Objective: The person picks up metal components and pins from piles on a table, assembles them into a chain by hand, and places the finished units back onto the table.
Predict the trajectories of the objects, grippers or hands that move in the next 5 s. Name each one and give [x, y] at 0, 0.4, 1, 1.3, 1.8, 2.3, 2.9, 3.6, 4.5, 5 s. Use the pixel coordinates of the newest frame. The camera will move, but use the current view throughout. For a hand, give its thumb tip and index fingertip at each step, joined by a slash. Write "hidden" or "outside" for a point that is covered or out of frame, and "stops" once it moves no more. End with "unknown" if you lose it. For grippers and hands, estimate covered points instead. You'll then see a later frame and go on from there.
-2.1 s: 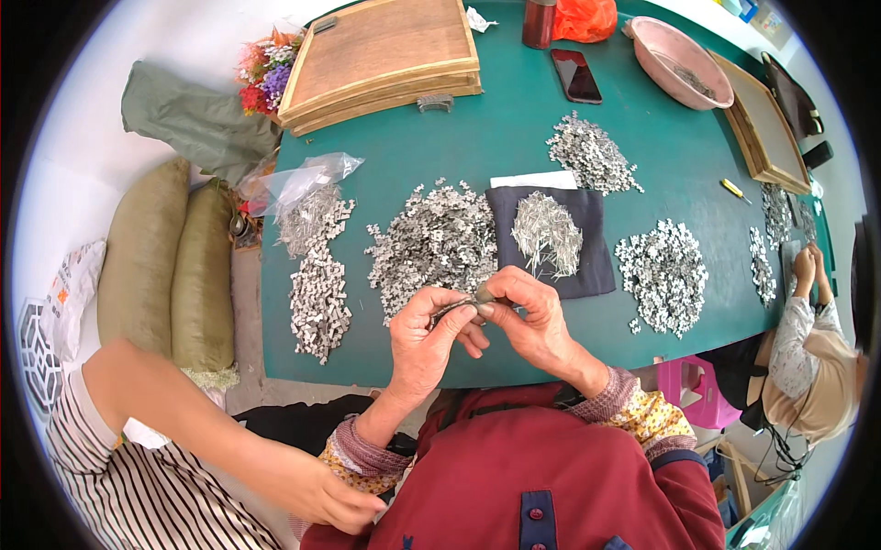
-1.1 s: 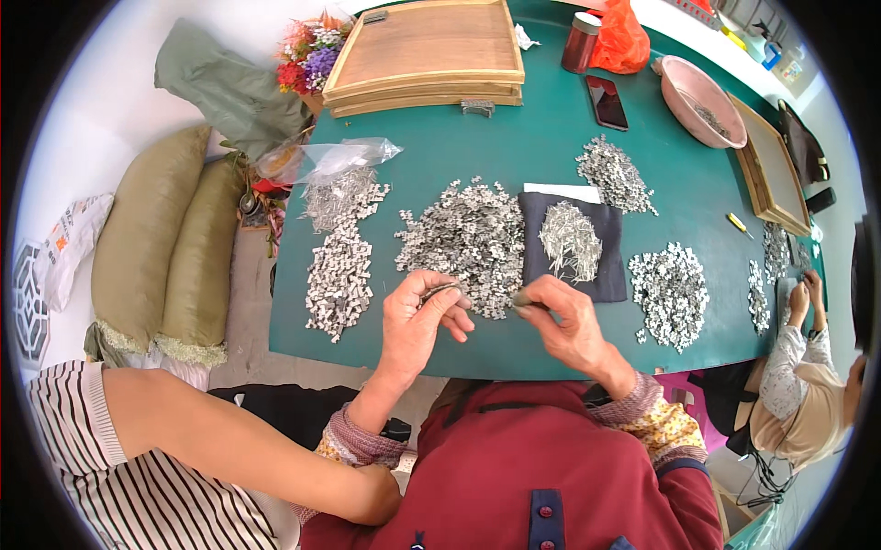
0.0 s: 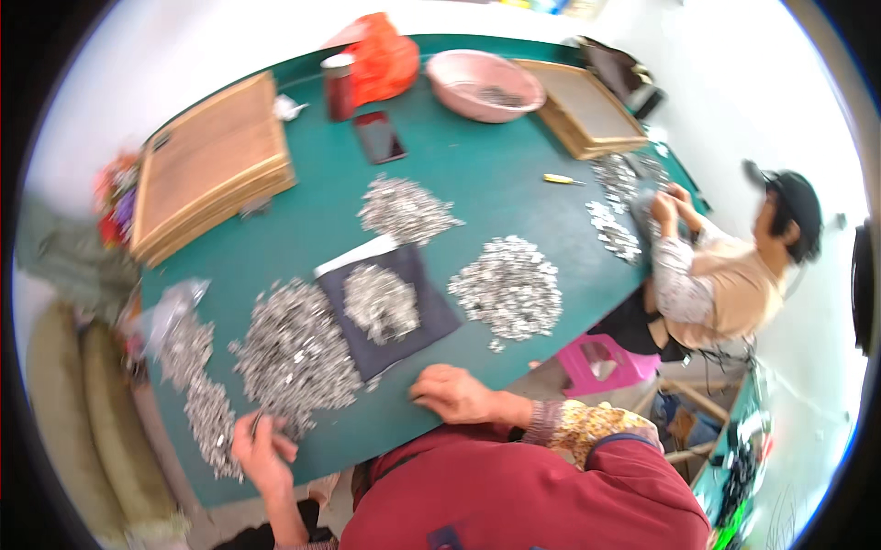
metal link chain segment: [257, 422] [243, 417] [257, 392] [258, 411] [306, 392] [326, 393] [350, 388] [363, 388] [364, 389] [355, 392]
left hand: [262, 418]/[260, 412] [250, 410]/[251, 405] [263, 386]/[262, 380] [270, 403]/[263, 396] [316, 390]/[315, 385] [333, 391]/[336, 388] [358, 388]/[362, 385] [369, 390]/[373, 390] stops
right hand: [421, 402]/[418, 396] [412, 396]/[415, 388] [440, 291]/[436, 284] [458, 370]/[455, 362] [454, 362]/[451, 354] [392, 337]/[400, 335] [367, 371]/[370, 365] [376, 371]/[378, 368] [375, 372]/[376, 370] [385, 399]/[363, 381]

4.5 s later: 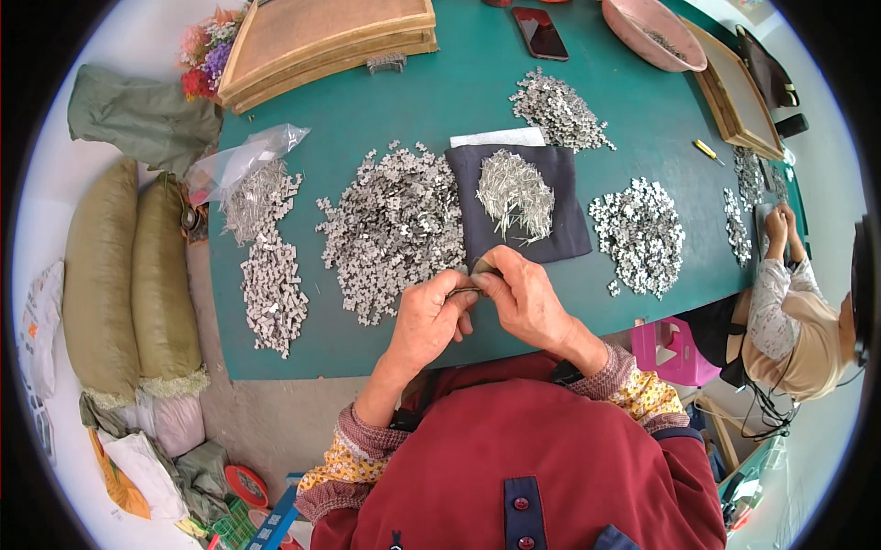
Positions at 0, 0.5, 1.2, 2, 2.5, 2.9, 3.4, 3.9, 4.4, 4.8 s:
metal link chain segment: [464, 290] [452, 290] [446, 286] [463, 296] [465, 295] [459, 302] [454, 291] [462, 294] stops
right hand: [485, 274]/[486, 273] [484, 308]/[471, 281] [514, 242]/[507, 235] [486, 283]/[487, 276] [486, 286]/[486, 278] [493, 326]/[478, 291] [513, 241]/[509, 233] [482, 282]/[485, 272] [477, 290]/[481, 280] [477, 291]/[480, 280]

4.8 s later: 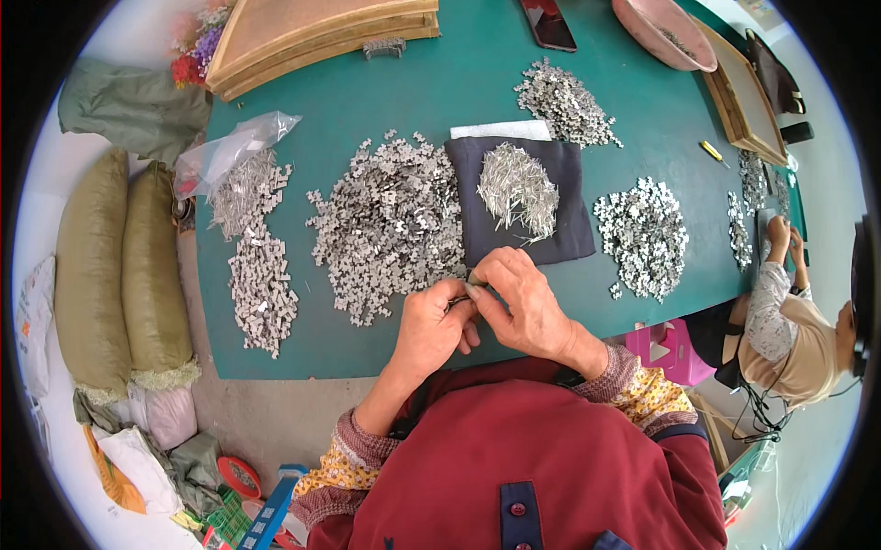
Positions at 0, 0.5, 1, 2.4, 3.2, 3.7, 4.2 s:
metal link chain segment: [460, 298] [459, 301] [470, 331] [482, 303] [376, 95] [376, 54] [376, 50]
left hand: [470, 301]/[476, 305] [472, 305]/[474, 280] [486, 327]/[484, 271] [483, 315]/[489, 274] [338, 330]/[312, 318] [352, 335]/[329, 322] [355, 338]/[336, 324]
right hand: [477, 292]/[480, 280] [494, 323]/[477, 303] [498, 333]/[480, 306] [501, 308]/[506, 287] [393, 106]/[398, 101] [392, 70]/[399, 64] [395, 63]/[405, 42]

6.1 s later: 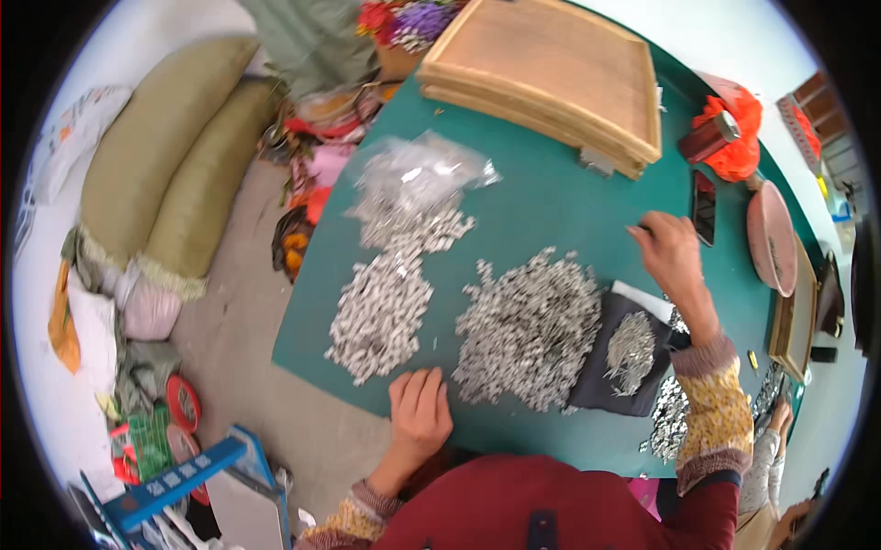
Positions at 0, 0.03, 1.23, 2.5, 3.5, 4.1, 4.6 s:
small metal link piece: hidden hidden [455, 377] [513, 409] [461, 406] [459, 410] [436, 407]
left hand: [440, 387]/[438, 371] [440, 386]/[437, 370] [460, 382]/[459, 368] [505, 417]/[507, 408] [466, 413]/[468, 398] [463, 416]/[465, 407] [442, 412]/[441, 402]
right hand: [635, 229]/[649, 235] [638, 238]/[651, 243] [559, 428]/[563, 419] [524, 418]/[522, 412] [530, 402]/[539, 405] [532, 403]/[534, 401] [506, 421]/[488, 405]

